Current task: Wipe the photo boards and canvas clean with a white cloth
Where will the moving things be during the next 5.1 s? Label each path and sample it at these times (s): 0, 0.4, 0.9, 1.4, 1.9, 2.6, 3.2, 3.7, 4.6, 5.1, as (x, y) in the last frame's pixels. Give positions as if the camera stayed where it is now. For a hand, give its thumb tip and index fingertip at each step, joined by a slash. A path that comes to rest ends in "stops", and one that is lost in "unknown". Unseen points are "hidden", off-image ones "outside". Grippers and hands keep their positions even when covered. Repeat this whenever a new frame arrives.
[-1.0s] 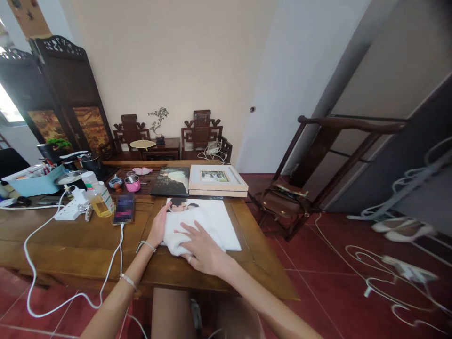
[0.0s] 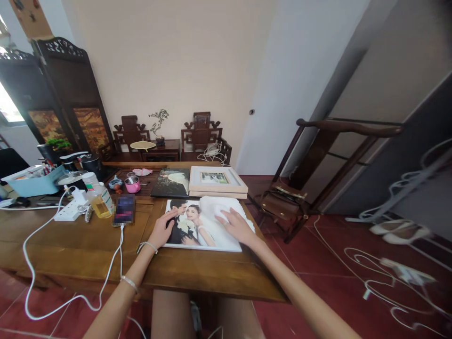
white cloth: (222, 216) (225, 233) (224, 225) (219, 211) (225, 246) (224, 246) (220, 219) (216, 218) (213, 219) (210, 214)
right hand: (218, 218)/(214, 215) (219, 245)/(214, 242) (214, 235)/(211, 233) (212, 214)/(210, 213) (224, 265)/(220, 268) (223, 267)/(219, 270) (212, 229)/(209, 228) (210, 227)/(206, 224) (204, 230)/(200, 228) (201, 222)/(196, 219)

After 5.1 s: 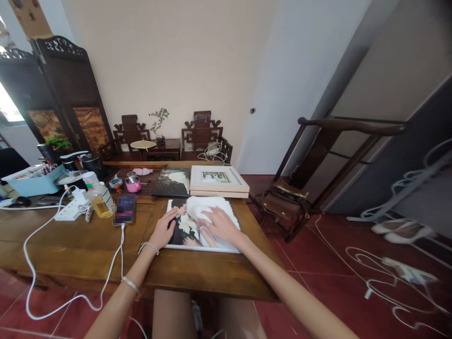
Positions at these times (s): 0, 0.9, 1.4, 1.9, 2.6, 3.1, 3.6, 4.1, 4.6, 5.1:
white cloth: (211, 214) (211, 222) (234, 228) (195, 236) (192, 207) (228, 239) (220, 212) (222, 228) (222, 229) (219, 214)
left hand: (176, 221)/(182, 211) (175, 221)/(181, 211) (176, 220)/(181, 211) (170, 214)/(175, 205) (175, 221)/(181, 214) stops
right hand: (202, 221)/(197, 219) (201, 234)/(197, 231) (218, 234)/(214, 232) (195, 259)/(190, 258) (188, 207)/(185, 209) (222, 253)/(219, 253) (211, 216)/(208, 213) (215, 237)/(211, 234) (214, 240)/(210, 240) (211, 217)/(209, 213)

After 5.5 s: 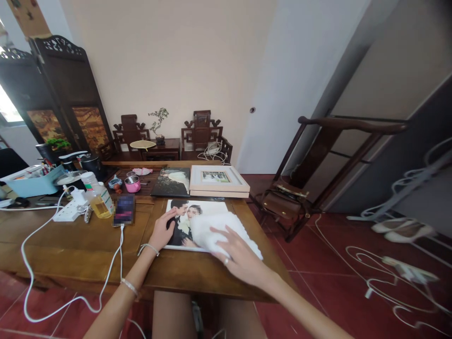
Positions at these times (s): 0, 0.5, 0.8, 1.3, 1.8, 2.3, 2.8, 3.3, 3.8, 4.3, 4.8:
white cloth: (223, 234) (219, 210) (223, 229) (214, 213) (219, 250) (208, 210) (220, 232) (190, 234) (213, 216) (194, 206) (232, 245)
left hand: (174, 221)/(180, 213) (175, 221)/(180, 213) (175, 221)/(181, 213) (175, 221)/(181, 213) (175, 221)/(181, 213) (175, 221)/(181, 213) (175, 221)/(181, 213) (166, 213)/(171, 203) (176, 222)/(182, 214) stops
right hand: (215, 251)/(213, 252) (210, 215)/(208, 212) (215, 242)/(212, 241) (205, 220)/(202, 218) (214, 272)/(206, 272) (195, 222)/(193, 218) (213, 248)/(208, 246) (185, 257)/(178, 253) (201, 219)/(198, 220) (189, 207)/(186, 209) (225, 261)/(223, 263)

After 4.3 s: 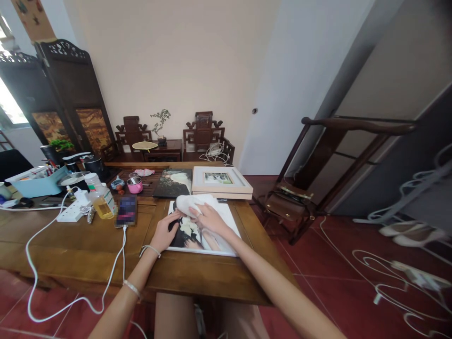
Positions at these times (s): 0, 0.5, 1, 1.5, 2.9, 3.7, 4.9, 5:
white cloth: (196, 207) (235, 247) (222, 209) (228, 249) (210, 212) (213, 235) (209, 215) (200, 220)
left hand: (178, 223)/(184, 216) (178, 223)/(183, 215) (178, 223)/(184, 216) (178, 223)/(184, 215) (178, 223)/(184, 216) (178, 223)/(183, 215) (177, 220)/(182, 212) (174, 217)/(178, 208)
right hand: (191, 208)/(188, 211) (228, 263)/(226, 265) (214, 212)/(211, 209) (222, 266)/(218, 267) (201, 224)/(196, 221) (203, 248)/(198, 245) (194, 222)/(191, 219) (188, 232)/(184, 229)

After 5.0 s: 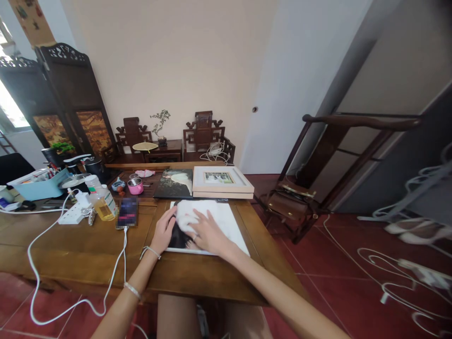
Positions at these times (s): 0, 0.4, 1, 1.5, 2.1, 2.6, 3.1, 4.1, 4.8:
white cloth: (201, 220) (208, 242) (186, 205) (228, 219) (222, 215) (230, 253) (218, 209) (210, 211) (207, 216)
left hand: (175, 218)/(179, 209) (179, 221)/(182, 211) (180, 224)/(185, 217) stops
right hand: (189, 233)/(185, 229) (205, 261)/(201, 260) (178, 203)/(176, 205) (220, 222)/(216, 222) (214, 219)/(212, 215) (226, 273)/(224, 275) (210, 212)/(207, 210) (201, 218)/(197, 217) (199, 225)/(195, 224)

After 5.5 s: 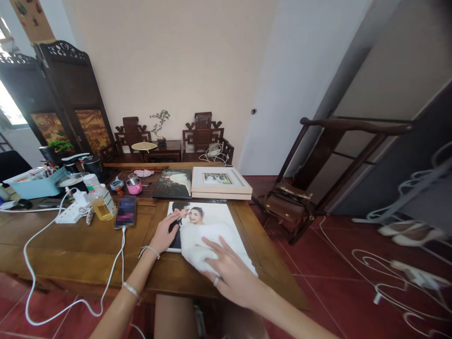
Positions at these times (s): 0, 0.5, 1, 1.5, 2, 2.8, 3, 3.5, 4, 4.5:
white cloth: (214, 250) (197, 222) (217, 226) (190, 205) (230, 226) (223, 220) (226, 254) (218, 213) (221, 232) (223, 236)
left hand: (178, 224)/(184, 216) (172, 216)/(176, 207) (180, 224)/(185, 215) stops
right hand: (206, 268)/(200, 268) (187, 239)/(183, 235) (209, 234)/(205, 233) (182, 203)/(182, 209) (219, 231)/(215, 232) (212, 228)/(209, 228) (220, 273)/(217, 277) (207, 217)/(203, 216) (214, 242)/(209, 241) (213, 247)/(211, 249)

